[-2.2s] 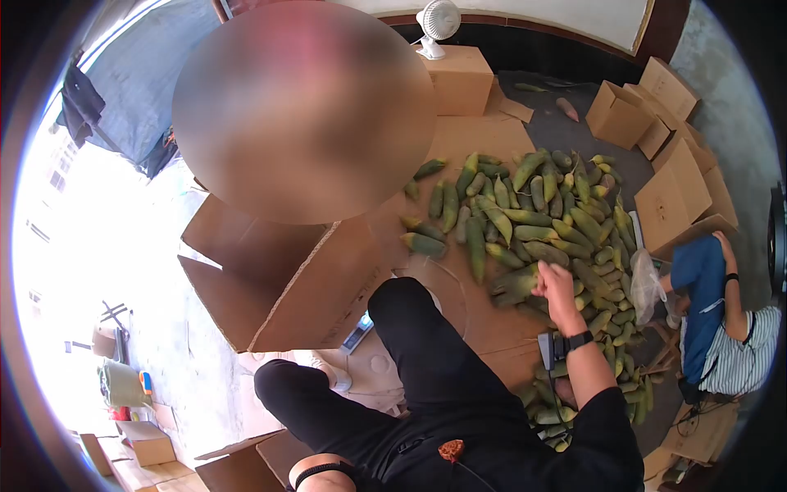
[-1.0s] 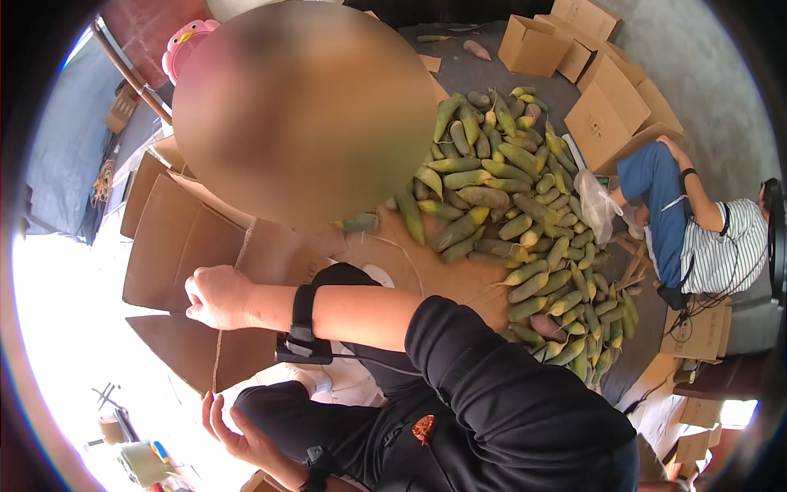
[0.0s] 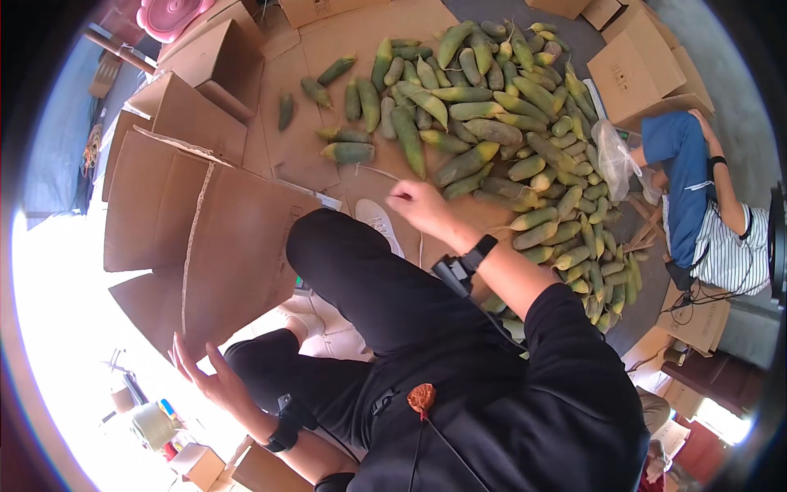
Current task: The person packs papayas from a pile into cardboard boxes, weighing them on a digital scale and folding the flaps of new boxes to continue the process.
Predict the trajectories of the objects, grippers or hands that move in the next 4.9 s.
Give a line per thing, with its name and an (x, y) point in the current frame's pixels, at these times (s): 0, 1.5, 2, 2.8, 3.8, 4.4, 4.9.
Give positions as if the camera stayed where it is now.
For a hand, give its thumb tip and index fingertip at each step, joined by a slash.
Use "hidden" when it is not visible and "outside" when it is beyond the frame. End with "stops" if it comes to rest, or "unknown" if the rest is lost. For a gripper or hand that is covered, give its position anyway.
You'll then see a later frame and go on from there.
long green papaya: (408, 141) (408, 141) (408, 141) (422, 165) (167, 223) hidden hidden
left hand: (204, 346)/(175, 335) (202, 333)/(181, 333) (200, 337)/(181, 334) (200, 329)/(182, 329) stops
right hand: (389, 203)/(393, 201) (422, 182)/(423, 179) (405, 171)/(406, 164) (434, 173)/(427, 169) (161, 224)/(148, 207) (177, 256)/(168, 261) (335, 197)/(328, 197)

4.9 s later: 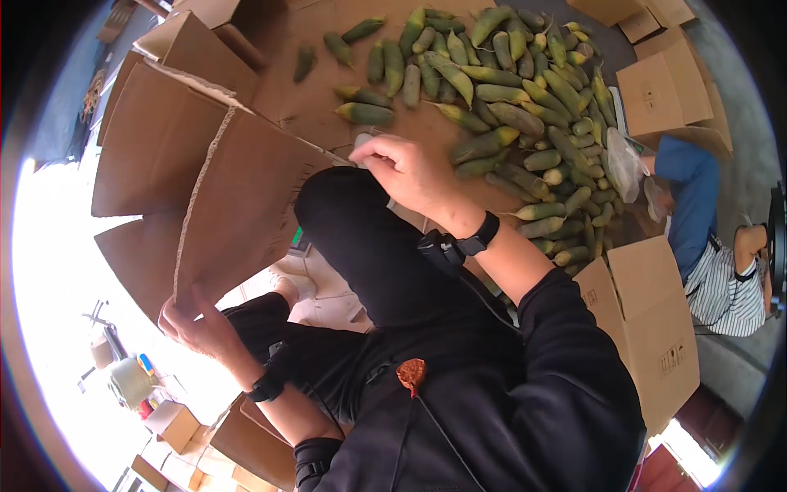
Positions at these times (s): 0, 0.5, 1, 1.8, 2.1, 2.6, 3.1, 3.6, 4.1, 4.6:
pale green papaya: hidden hidden hidden hidden hidden hidden (511, 189) (246, 66) (171, 231) hidden
right hand: (366, 158)/(358, 157) (415, 205)/(411, 201) (486, 229)/(485, 229) (512, 252)/(512, 243) (522, 246)/(526, 218) (527, 251)/(529, 237) (516, 210)/(528, 184) (282, 64)/outside (166, 221)/(155, 201) (220, 147)/(209, 136)

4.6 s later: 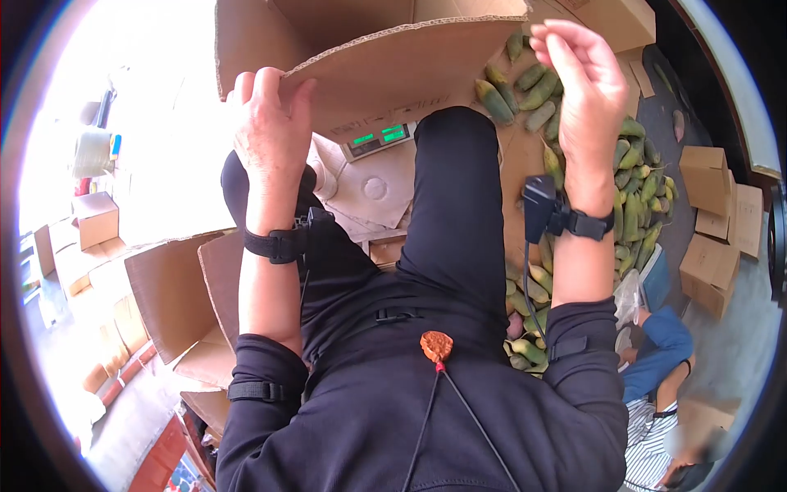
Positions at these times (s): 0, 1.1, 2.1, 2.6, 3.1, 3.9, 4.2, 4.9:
long green papaya: (512, 265) (512, 265) (512, 248) (516, 253) (535, 219) outside hidden hidden
left hand: (311, 84)/(288, 83) (302, 78)/(276, 76) (280, 81)/(258, 81) (287, 83)/(275, 76) (308, 79)/(289, 77) (305, 83)/(284, 85) (309, 82)/(285, 84) (310, 78)/(283, 78)
right hand: (551, 40)/(549, 25) (484, 264)/(482, 257) (457, 261)/(452, 256) (461, 265)/(459, 263) (541, 222)/(552, 209) unknown

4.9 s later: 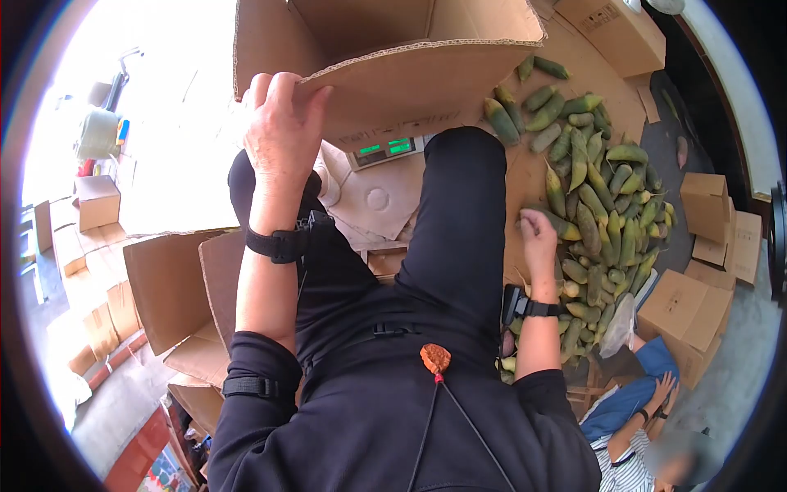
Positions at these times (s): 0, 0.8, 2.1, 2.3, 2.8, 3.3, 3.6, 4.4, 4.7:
left hand: (325, 88)/(298, 84) (327, 89)/(302, 83) (286, 167)/(278, 159) (303, 183)/(296, 175) (318, 185)/(310, 175) (311, 183)/(309, 177) (317, 183)/(309, 177) (306, 160)/(301, 155) (280, 140)/(275, 136)
right hand: (524, 220)/(524, 211) (506, 237)/(506, 230) (498, 238)/(496, 232) (500, 241)/(497, 235) (497, 255)/(495, 250) (498, 274)/(494, 272) (495, 286)/(492, 283) (520, 294)/(537, 287) (517, 296)/(533, 286)

